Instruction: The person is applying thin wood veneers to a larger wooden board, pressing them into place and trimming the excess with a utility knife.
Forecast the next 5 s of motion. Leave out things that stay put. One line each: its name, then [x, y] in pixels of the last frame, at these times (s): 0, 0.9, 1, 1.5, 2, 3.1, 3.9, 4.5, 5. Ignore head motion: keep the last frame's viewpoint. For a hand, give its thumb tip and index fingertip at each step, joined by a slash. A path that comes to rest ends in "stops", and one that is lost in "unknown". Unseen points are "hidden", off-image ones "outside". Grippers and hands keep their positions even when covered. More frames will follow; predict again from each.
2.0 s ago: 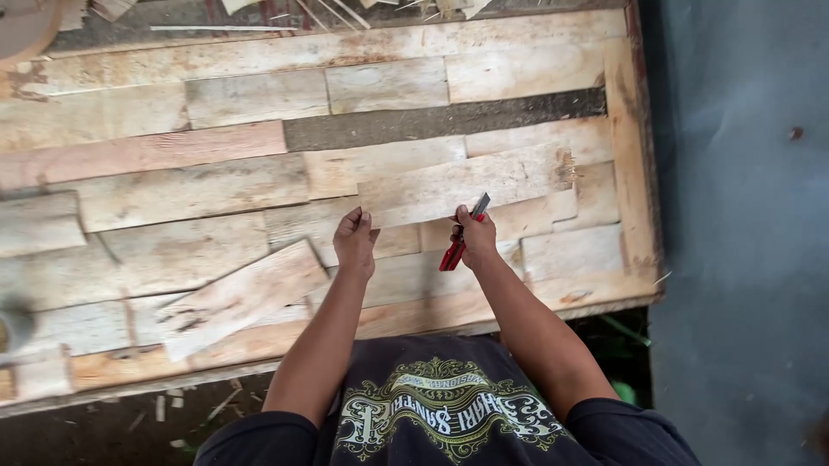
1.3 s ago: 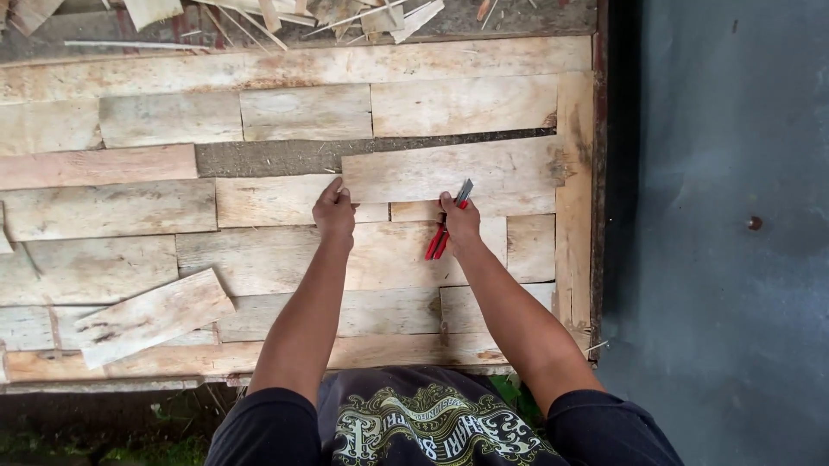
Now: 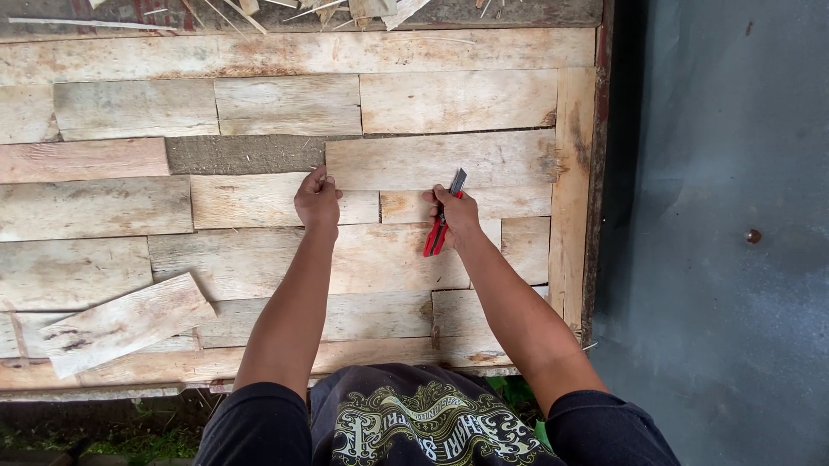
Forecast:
pale wood veneer strip: [442, 160] [440, 159] [440, 159] [437, 156] [424, 149] [427, 149] [437, 146] [433, 144] [439, 147]
red utility knife: [444, 212] [444, 211] [446, 211] [397, 181] [396, 167] [399, 161] [434, 159] [449, 158] [449, 166]
left hand: [328, 179]/[323, 168] [329, 178]/[323, 164] [330, 178]/[323, 164] [343, 186]/[333, 180] [334, 181]/[334, 179] [334, 177]/[333, 176] [340, 175]/[338, 174] [340, 176]/[338, 174] [378, 157]/[376, 128]
right hand: [434, 186]/[437, 192] [432, 183]/[433, 191] [431, 184]/[434, 191] [395, 187]/[400, 182] [357, 172]/[362, 167] [364, 168]/[365, 164] [401, 169]/[400, 160] [426, 164]/[426, 162] [421, 169]/[414, 164]

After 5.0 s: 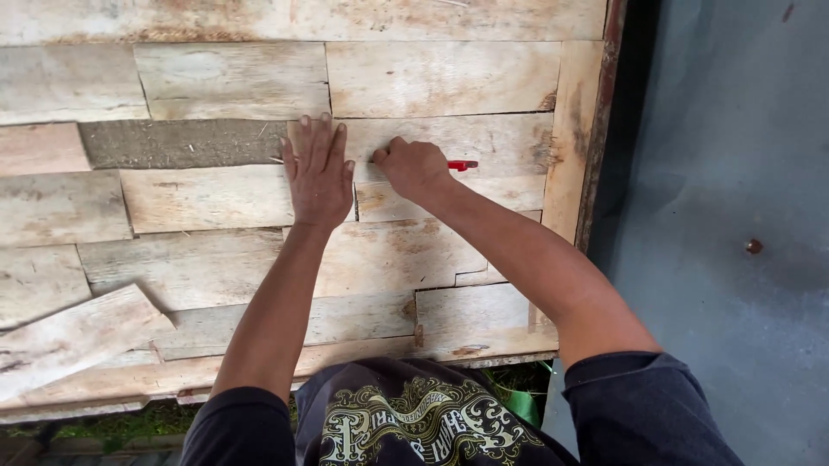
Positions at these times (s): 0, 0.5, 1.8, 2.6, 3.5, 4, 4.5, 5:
pale wood veneer strip: [420, 146] [425, 147] [418, 155] [417, 149] [373, 158] [373, 168] stops
red utility knife: [430, 163] [428, 173] [574, 181] [548, 190] [521, 215] [513, 220] [485, 224] [479, 259]
left hand: [347, 158]/[343, 124] [354, 161]/[344, 125] [347, 164]/[335, 128] [337, 165]/[326, 128] [489, 175]/[492, 136] [478, 203]/[483, 167] stops
right hand: [398, 167]/[389, 161] [408, 174]/[396, 167] [569, 167]/[570, 163] [533, 169]/[544, 178] [517, 193]/[510, 201] [516, 202]/[511, 208] [484, 199]/[485, 205] [477, 243]/[477, 248]

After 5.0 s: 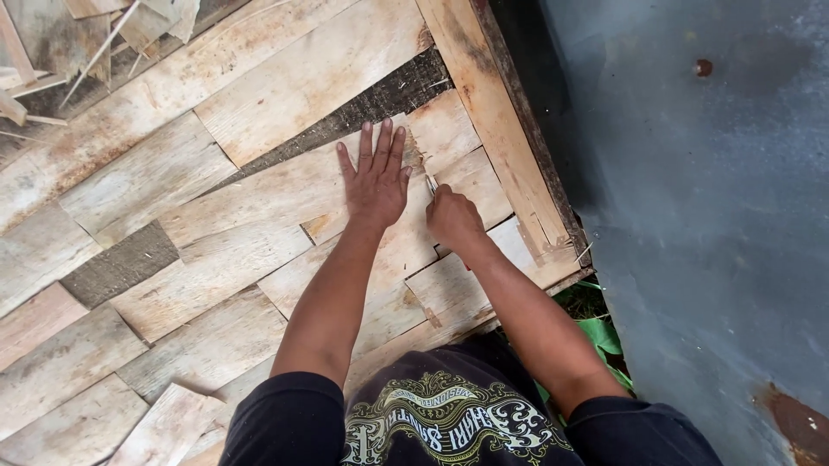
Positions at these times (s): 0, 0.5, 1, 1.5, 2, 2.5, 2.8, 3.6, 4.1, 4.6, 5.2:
pale wood veneer strip: [293, 188] [293, 191] [294, 190] [294, 190] [294, 191] [292, 191] [291, 191] [317, 164] [335, 151] [333, 150] [328, 151]
red utility knife: [446, 217] [428, 179] [457, 226] [438, 171] [443, 163] [461, 164] [440, 175] [463, 138] [478, 114] stops
left hand: [409, 167]/[401, 129] [408, 168]/[402, 130] [409, 168]/[401, 130] [417, 177]/[403, 132] [416, 177]/[403, 131] [416, 175]/[402, 130] [350, 155]/[330, 133] [183, 238]/[188, 224] [212, 227]/[214, 215] [214, 228]/[213, 216] [213, 226]/[196, 222]
right hand: [434, 203]/[441, 208] [417, 158]/[423, 161] [443, 207]/[449, 211] [428, 172]/[434, 169] [425, 163]/[430, 149] [446, 159]/[454, 157] [417, 171]/[427, 159] [444, 117]/[444, 109] [459, 91]/[459, 84] [454, 94]/[452, 80] [454, 93]/[450, 79]

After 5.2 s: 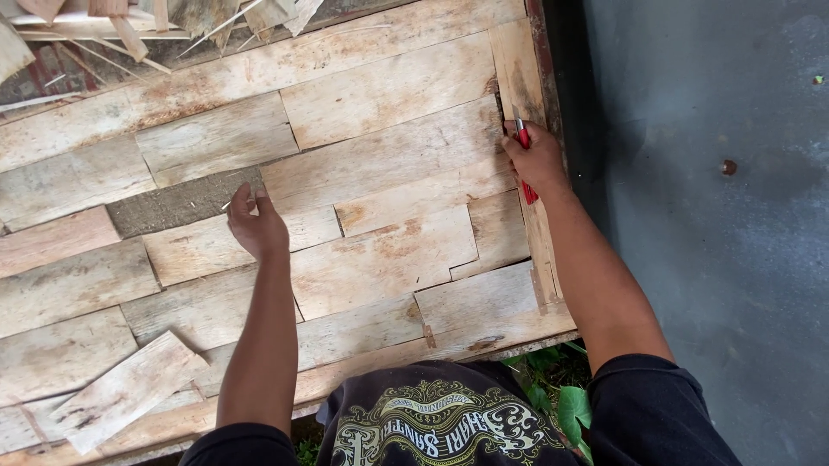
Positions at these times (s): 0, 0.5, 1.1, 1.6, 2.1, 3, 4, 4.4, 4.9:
pale wood veneer strip: [383, 155] [380, 155] [380, 155] [381, 155] [379, 156] [385, 161] [166, 374] [152, 416] [192, 413]
red utility knife: [526, 159] [581, 129] [576, 120] [575, 123] [551, 130] [522, 163] [304, 346] [282, 379] [300, 370]
left hand: [261, 194]/[247, 186] [463, 183]/[462, 150] [460, 189]/[461, 151] [459, 190]/[461, 152] [441, 182]/[441, 149] [266, 207]/[248, 184] [177, 390]/[167, 389] [177, 424]/[166, 423] [207, 423]/[198, 420]
right hand: [507, 136]/[506, 124] [528, 135]/[529, 130] [525, 134]/[525, 133] [524, 137]/[523, 134] [514, 132]/[525, 128] [505, 143]/[513, 136] [284, 351]/[284, 332] [262, 388]/[264, 372] [276, 372]/[280, 360]

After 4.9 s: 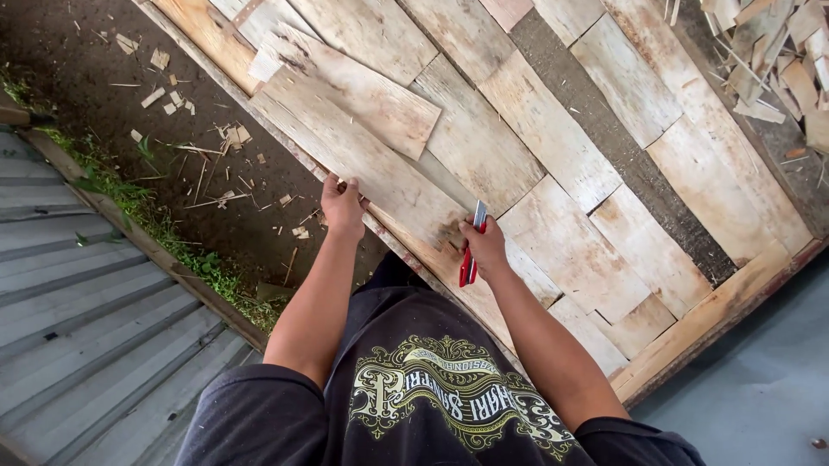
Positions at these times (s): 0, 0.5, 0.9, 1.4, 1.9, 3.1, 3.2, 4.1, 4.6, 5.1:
pale wood veneer strip: [363, 167] [337, 158] [226, 83] outside outside outside outside outside outside outside
red utility knife: [473, 243] [456, 244] [357, 191] [240, 95] outside outside outside outside outside outside
left hand: [349, 183]/[341, 172] [320, 181]/[318, 173] [214, 107]/[207, 93] [98, 16]/[81, 1] outside outside outside outside outside outside
right hand: [459, 224]/[466, 221] [438, 231]/[447, 223] [332, 178]/[347, 171] [208, 84]/[227, 77] outside outside outside outside outside outside

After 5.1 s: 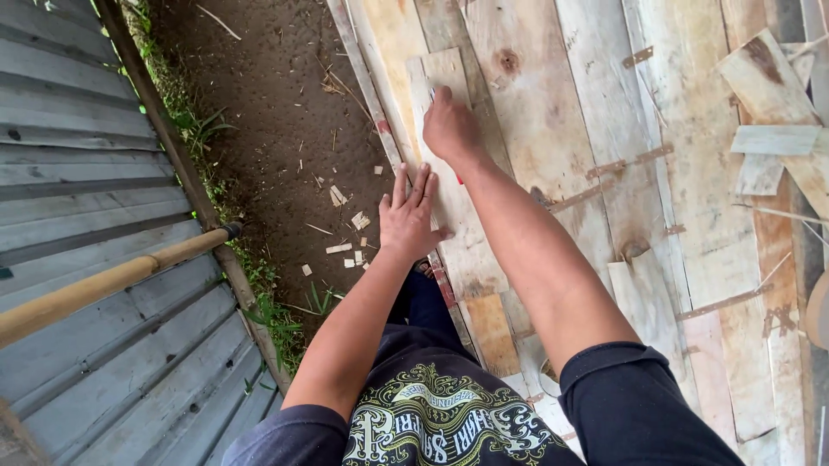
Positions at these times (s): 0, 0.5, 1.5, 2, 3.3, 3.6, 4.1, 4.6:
pale wood veneer strip: [457, 175] [455, 170] [451, 174] [455, 172] [457, 185] [468, 188] [482, 206] [482, 206]
red utility knife: [447, 136] [447, 138] [460, 193] [462, 206] [472, 264] [476, 286] [486, 319] [499, 324]
left hand: [450, 236]/[432, 174] [451, 232]/[432, 173] [446, 247]/[434, 173] [451, 249]/[438, 174] [451, 252]/[437, 175] [452, 252]/[438, 174] [454, 250]/[439, 173] [469, 253]/[487, 195]
right hand: [433, 107]/[439, 105] [435, 108]/[438, 108] [439, 167]/[450, 163] [446, 181]/[455, 180] [463, 255]/[468, 250] [468, 277]/[473, 274] [479, 318]/[486, 303] [494, 321]/[496, 309]

